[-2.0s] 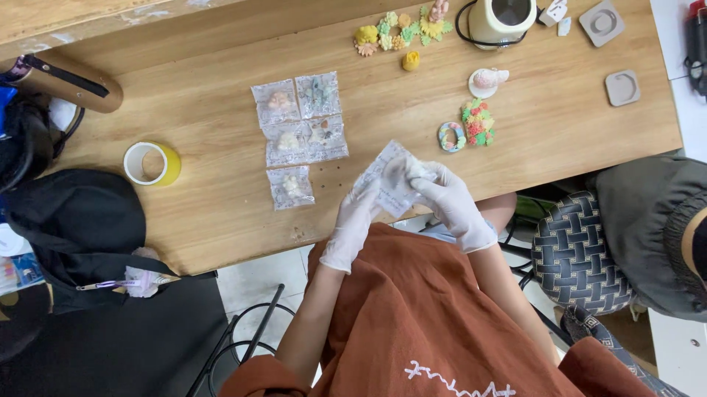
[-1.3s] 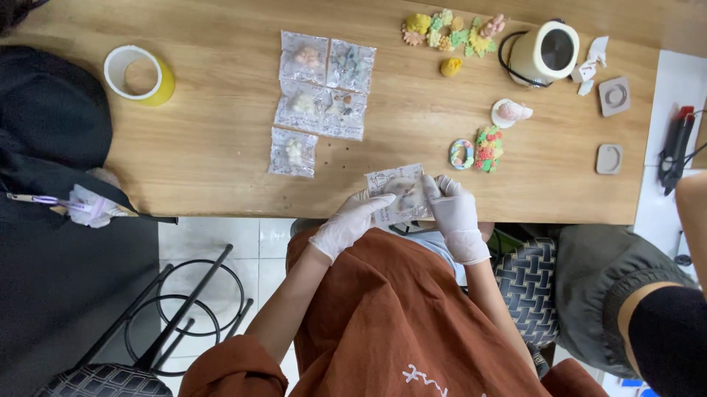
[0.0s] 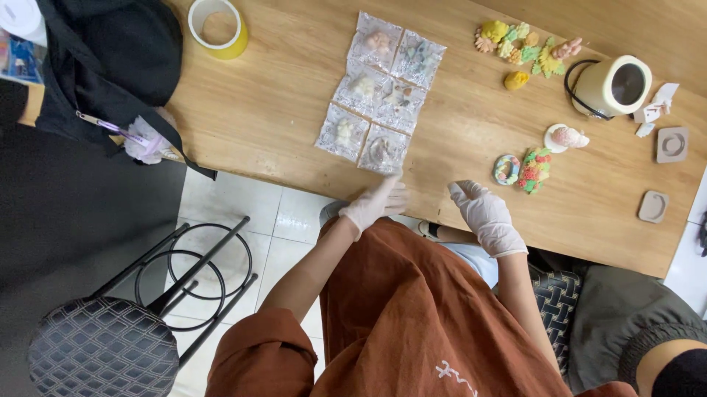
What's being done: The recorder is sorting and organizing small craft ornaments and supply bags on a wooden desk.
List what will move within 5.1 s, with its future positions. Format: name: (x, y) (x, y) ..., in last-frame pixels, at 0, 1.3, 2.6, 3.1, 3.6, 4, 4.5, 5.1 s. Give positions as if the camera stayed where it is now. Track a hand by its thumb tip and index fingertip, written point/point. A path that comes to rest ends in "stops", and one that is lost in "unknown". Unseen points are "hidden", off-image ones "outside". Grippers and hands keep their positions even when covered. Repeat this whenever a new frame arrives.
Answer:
left hand: (396, 174)/(400, 183) (384, 177)/(390, 141) unknown
right hand: (453, 189)/(458, 186) (467, 198)/(471, 195) (657, 207)/(644, 186) outside outside outside (701, 99)/outside (682, 101)/(699, 55)

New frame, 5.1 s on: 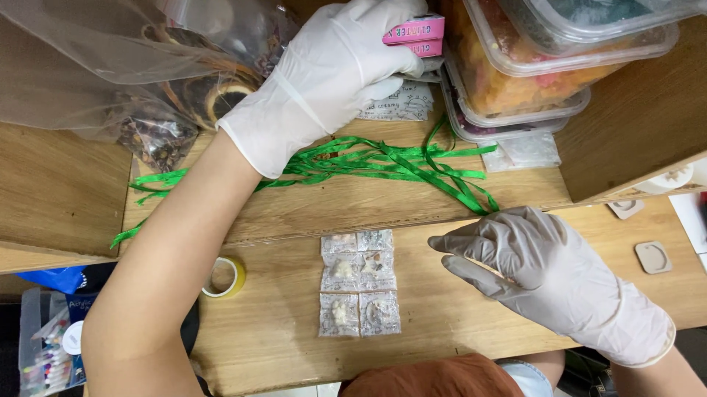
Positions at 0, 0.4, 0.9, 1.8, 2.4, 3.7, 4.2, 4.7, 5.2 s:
pink glitter boxes: (414, 35) (414, 45) (412, 46) (365, 76) stops
bunch of green ribbons: (320, 161) (320, 161) (320, 161) (320, 161) (294, 164) (294, 173) (298, 176) (291, 183) (287, 185)
left hand: (399, 91)/(401, 78) (393, 75)/(414, 40) (371, 106)/(392, 87) (404, 144)/(405, 119) (381, 228)/(360, 178) (388, 231)/(384, 191) (384, 237)/(381, 205) (380, 246)/(367, 184) (378, 248)/(364, 177)
right hand: (459, 270)/(448, 250) (466, 277)/(445, 254) (499, 313)/(457, 293) (500, 312)/(499, 293) (489, 314)/(485, 299) (456, 312)/(444, 296) (456, 315)/(445, 300) (458, 312)/(451, 298) (463, 318)/(448, 303)

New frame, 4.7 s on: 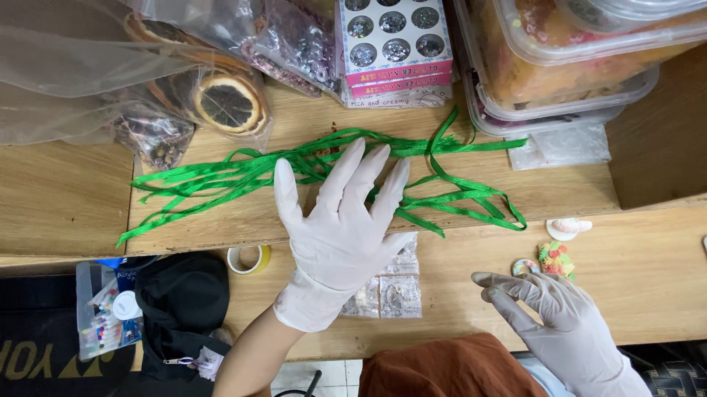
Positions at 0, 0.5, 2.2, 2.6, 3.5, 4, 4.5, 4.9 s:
pink glitter boxes: (395, 44) (395, 44) hidden outside outside outside (410, 77) (410, 77)
clear bag with printed paper label: hidden hidden hidden hidden hidden hidden (603, 264) (567, 271)
bunch of green ribbons: (315, 163) (311, 164) (304, 176) stops
right hand: (497, 303)/(490, 287) (503, 308)/(487, 292) (506, 363)/(504, 348) (592, 350)/(597, 323) (429, 48)/(441, 62) (414, 87)/(445, 75) (698, 286)/(688, 288) (580, 307)/(566, 286)

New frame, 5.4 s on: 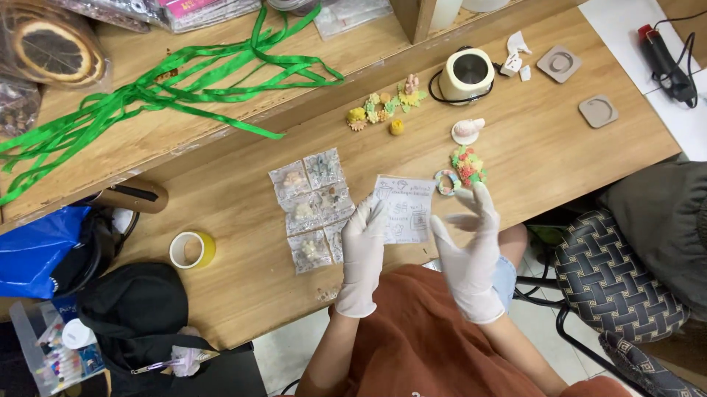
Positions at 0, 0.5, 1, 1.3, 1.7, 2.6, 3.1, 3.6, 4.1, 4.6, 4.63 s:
clear bag with printed paper label: (402, 210) (402, 232) (400, 229) (394, 237) (369, 235) (365, 224) (365, 221) (377, 220) (383, 224) (377, 218) (379, 216)
left hand: (385, 211)/(384, 195) (402, 224)/(405, 213) (400, 225)/(398, 222) (388, 224)/(387, 220) (356, 228)/(356, 222) (367, 235)/(343, 213) (368, 231)/(341, 205) (382, 227)/(350, 199) (385, 235)/(362, 195) (375, 222)/(357, 194) (375, 222)/(357, 194)
right hand: (433, 219)/(457, 192) (416, 221)/(415, 202) (408, 226)/(408, 211) (406, 220)/(408, 218) (399, 217)/(397, 214) (372, 219)/(377, 216) (376, 217)/(376, 217) (389, 218)/(388, 219) (399, 217)/(401, 222) (386, 239)/(389, 233) (384, 240)/(388, 234)

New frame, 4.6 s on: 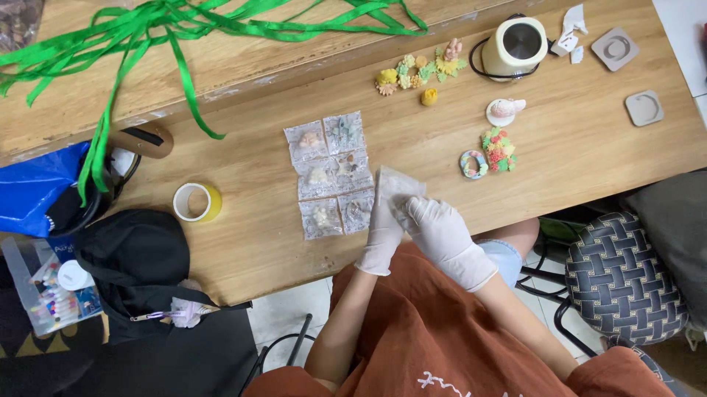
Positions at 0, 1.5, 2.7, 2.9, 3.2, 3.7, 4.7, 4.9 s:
clear bag with printed paper label: (400, 190) (401, 210) (403, 205) (390, 204) (392, 206) (383, 184) (395, 193) (399, 194)
small yellow ornament: (429, 97) (429, 97) (429, 97) (429, 97) (429, 117) (428, 159) (388, 189) (387, 185)
left hand: (393, 196)/(378, 163) (392, 207)/(377, 167) (387, 178)/(399, 181) (374, 183)/(385, 188) (371, 188)/(384, 190) (360, 170)/(379, 174) (374, 171)/(384, 172) (373, 168)/(387, 168)
right hand: (403, 216)/(408, 210) (406, 197)/(413, 195) (415, 179)/(424, 171) (434, 121)/(451, 104) (431, 121)/(445, 114) (432, 164)/(430, 152) (400, 202)/(408, 194) (398, 215)/(405, 199)

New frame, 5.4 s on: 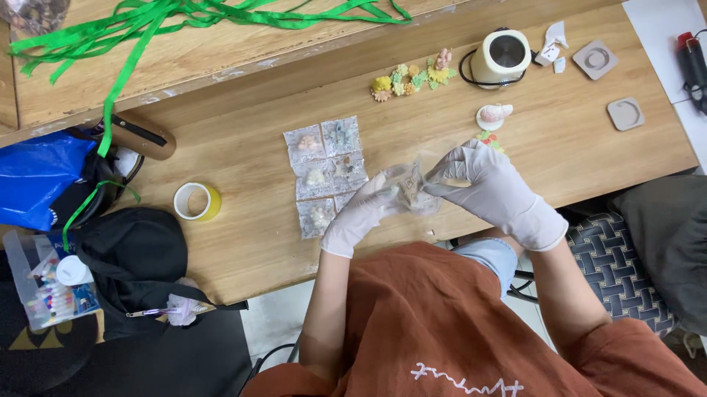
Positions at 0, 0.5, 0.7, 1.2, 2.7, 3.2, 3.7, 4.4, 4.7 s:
clear bag with printed paper label: (412, 187) (423, 169) (429, 169) (451, 170) (370, 197) (378, 186) (378, 177) (368, 187) (368, 187)
small yellow ornament: hidden hidden hidden hidden (381, 191) (390, 183) (382, 177) (370, 184) (370, 184)
left hand: (397, 189)/(409, 171) (400, 169)/(403, 166) (401, 170)/(401, 168) (403, 172)/(396, 167) (362, 206)/(368, 198) (374, 223)/(375, 220) (358, 246)/(356, 245) (364, 250)/(367, 249) (318, 271)/(321, 264)
right hand: (430, 188)/(433, 181) (448, 165)/(470, 137) (435, 169)/(440, 160) (455, 159)/(459, 156) (401, 199)/(405, 180) (411, 173)/(408, 186) (412, 168)/(417, 173) (446, 178)/(442, 170) (449, 191)/(443, 185)

